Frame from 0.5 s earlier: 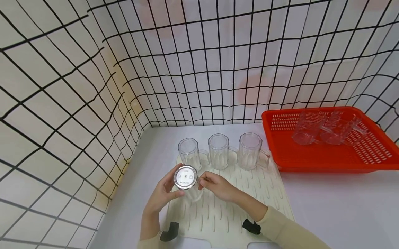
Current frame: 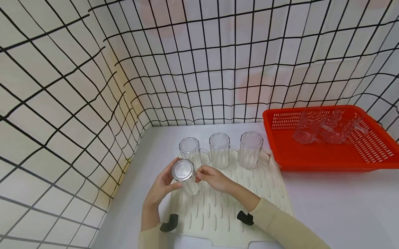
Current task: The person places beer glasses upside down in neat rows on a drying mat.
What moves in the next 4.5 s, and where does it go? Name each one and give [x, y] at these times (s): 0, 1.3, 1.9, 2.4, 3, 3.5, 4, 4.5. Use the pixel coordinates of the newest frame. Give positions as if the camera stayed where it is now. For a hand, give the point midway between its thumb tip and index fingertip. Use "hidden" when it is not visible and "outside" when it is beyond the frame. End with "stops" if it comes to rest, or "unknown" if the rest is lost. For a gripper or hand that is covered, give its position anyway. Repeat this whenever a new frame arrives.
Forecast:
left hand: [184, 170] [182, 182] [188, 201] [188, 205] [189, 206] unknown
right hand: [200, 176] [210, 171] [230, 168] [247, 164] [282, 150] [302, 140] [317, 132] [326, 126]

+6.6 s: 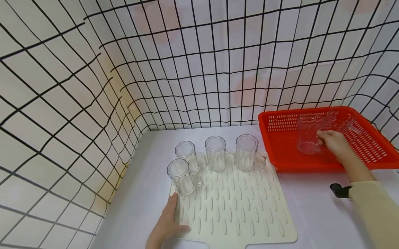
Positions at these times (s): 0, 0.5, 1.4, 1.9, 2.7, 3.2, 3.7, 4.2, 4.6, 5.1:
clear beer glass with handle: [310, 134] [306, 131] [294, 125] [283, 127] [256, 141] [239, 152] [230, 160] [223, 164] [220, 166] [221, 167]
right hand: [318, 134] [318, 132] [312, 130] [303, 135] [279, 149] [263, 157] [254, 164] [247, 168] [244, 169] [244, 171]

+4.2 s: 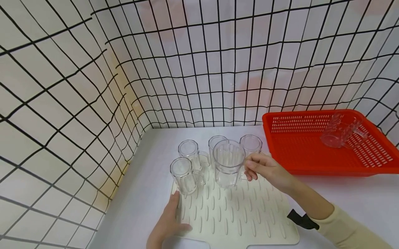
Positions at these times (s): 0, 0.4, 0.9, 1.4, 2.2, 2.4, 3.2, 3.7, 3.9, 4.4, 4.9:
clear beer glass with handle: [228, 164] [225, 166] [227, 167] [225, 169] [224, 184] [223, 188] [222, 196] [222, 194] [221, 194] [223, 197] [224, 198]
left hand: [187, 208] [186, 212] [202, 186] [217, 182] [215, 171] [216, 170] [221, 176] stops
right hand: [251, 168] [248, 170] [248, 171] [246, 174] [243, 194] [244, 200] [241, 210] [242, 185] [244, 172] [238, 171] [239, 180]

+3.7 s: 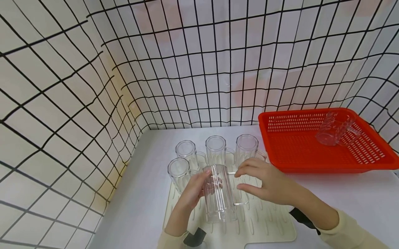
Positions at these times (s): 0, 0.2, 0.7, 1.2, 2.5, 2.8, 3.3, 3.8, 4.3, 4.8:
clear beer glass with handle: [219, 193] [219, 192] [220, 195] [221, 197] [214, 177] [214, 176] [214, 174] [217, 174] stops
left hand: [217, 172] [216, 173] [217, 174] [219, 172] [215, 169] [215, 166] [214, 162] [215, 163] [211, 167] [205, 181]
right hand: [239, 184] [240, 170] [234, 169] [236, 179] [229, 175] [229, 173] [229, 171] [232, 169] [235, 168] [245, 165]

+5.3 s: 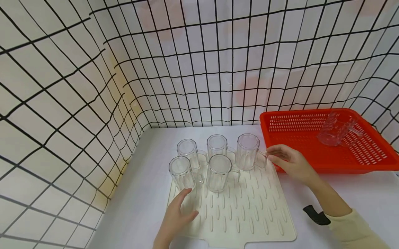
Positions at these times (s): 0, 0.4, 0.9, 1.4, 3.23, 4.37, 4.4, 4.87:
clear beer glass with handle: [334, 129] [334, 129] [334, 129] [334, 129] hidden hidden hidden [322, 128]
left hand: [197, 199] [191, 210] [191, 214] stops
right hand: [270, 154] [295, 148] [325, 138] [351, 124] unknown

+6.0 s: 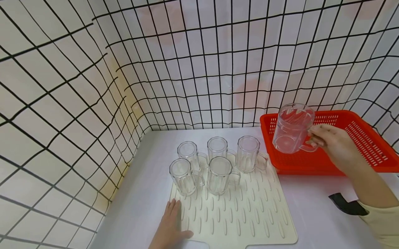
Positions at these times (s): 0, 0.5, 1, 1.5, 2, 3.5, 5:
clear beer glass with handle: [292, 129] [277, 137] [263, 147] [254, 156] [249, 161] [237, 177] [246, 181]
right hand: [311, 130] [297, 140] [284, 151] [277, 159] [272, 166] [257, 194] [265, 163]

